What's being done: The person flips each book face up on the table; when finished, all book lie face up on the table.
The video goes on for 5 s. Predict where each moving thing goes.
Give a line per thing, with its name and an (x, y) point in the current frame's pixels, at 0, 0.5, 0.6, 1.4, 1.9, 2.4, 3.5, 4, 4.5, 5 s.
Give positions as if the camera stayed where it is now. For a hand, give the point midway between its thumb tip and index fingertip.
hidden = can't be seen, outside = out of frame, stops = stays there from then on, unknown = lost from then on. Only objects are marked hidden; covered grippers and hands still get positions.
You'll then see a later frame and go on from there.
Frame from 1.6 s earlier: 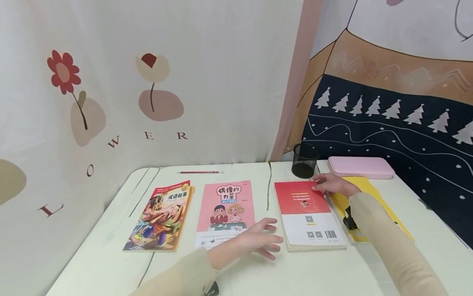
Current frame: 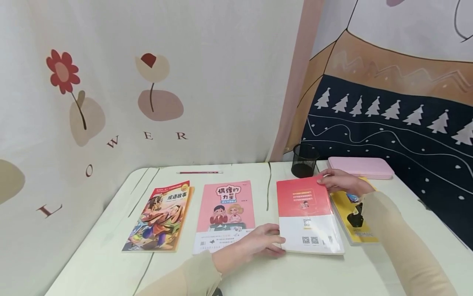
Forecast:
red and white book: (307, 214) (308, 209) (309, 207) (305, 198) (305, 198) (304, 192) (303, 192) (302, 190) (300, 189) (297, 188)
left hand: (277, 236) (274, 232) (273, 231) (268, 217) (270, 221) (268, 219) (269, 219) (269, 218) (271, 221) (270, 222)
right hand: (313, 179) (314, 172) (315, 170) (316, 165) (317, 162) (315, 154) (314, 151) (315, 151) (315, 153) (313, 154)

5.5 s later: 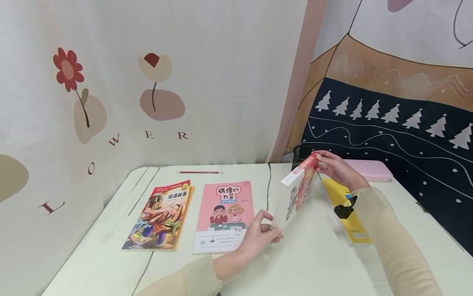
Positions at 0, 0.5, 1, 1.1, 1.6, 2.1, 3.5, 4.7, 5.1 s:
red and white book: (295, 192) (291, 195) (289, 200) (288, 200) (289, 205) (291, 208) (290, 213) stops
left hand: (272, 225) (271, 232) (271, 232) (270, 232) (277, 240) (291, 252) (287, 253) (257, 223) (257, 225)
right hand: (309, 155) (299, 157) (295, 164) (295, 165) (289, 168) (281, 172) (285, 177) (308, 191) (307, 192)

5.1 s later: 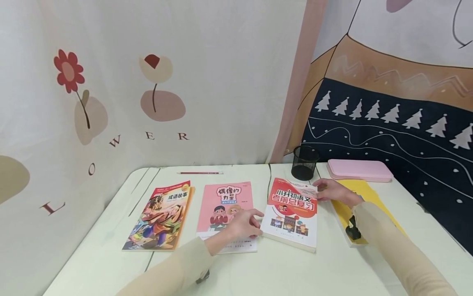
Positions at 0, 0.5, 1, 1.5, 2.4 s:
left hand: (257, 225) (262, 233) (265, 238) (265, 236) (286, 231)
right hand: (307, 192) (302, 190) (297, 187) (297, 187) (334, 181)

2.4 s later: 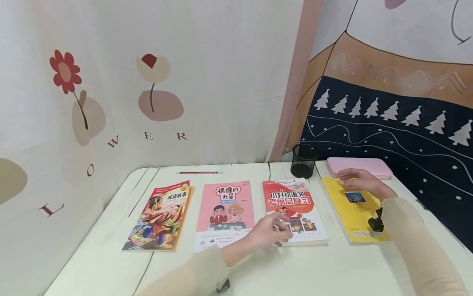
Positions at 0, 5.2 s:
left hand: (286, 230) (354, 246)

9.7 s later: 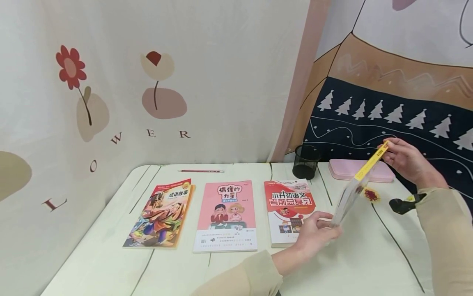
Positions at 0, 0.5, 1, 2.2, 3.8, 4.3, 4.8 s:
yellow book: (359, 185) (357, 182) (350, 185) (358, 198) (366, 215) (367, 217) hidden
left hand: (332, 225) (326, 219) (320, 212) (331, 224) (368, 252) (371, 252) unknown
right hand: (381, 143) (376, 144) (371, 152) (373, 162) unknown

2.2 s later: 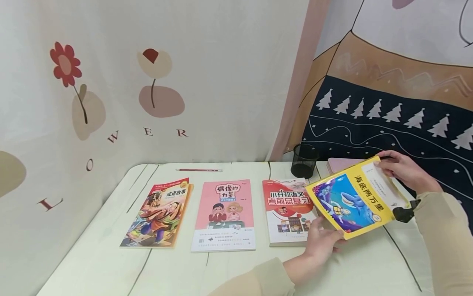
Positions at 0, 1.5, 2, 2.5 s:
yellow book: (356, 197) (364, 215) (365, 217) hidden
left hand: (330, 224) (366, 252) (369, 252) unknown

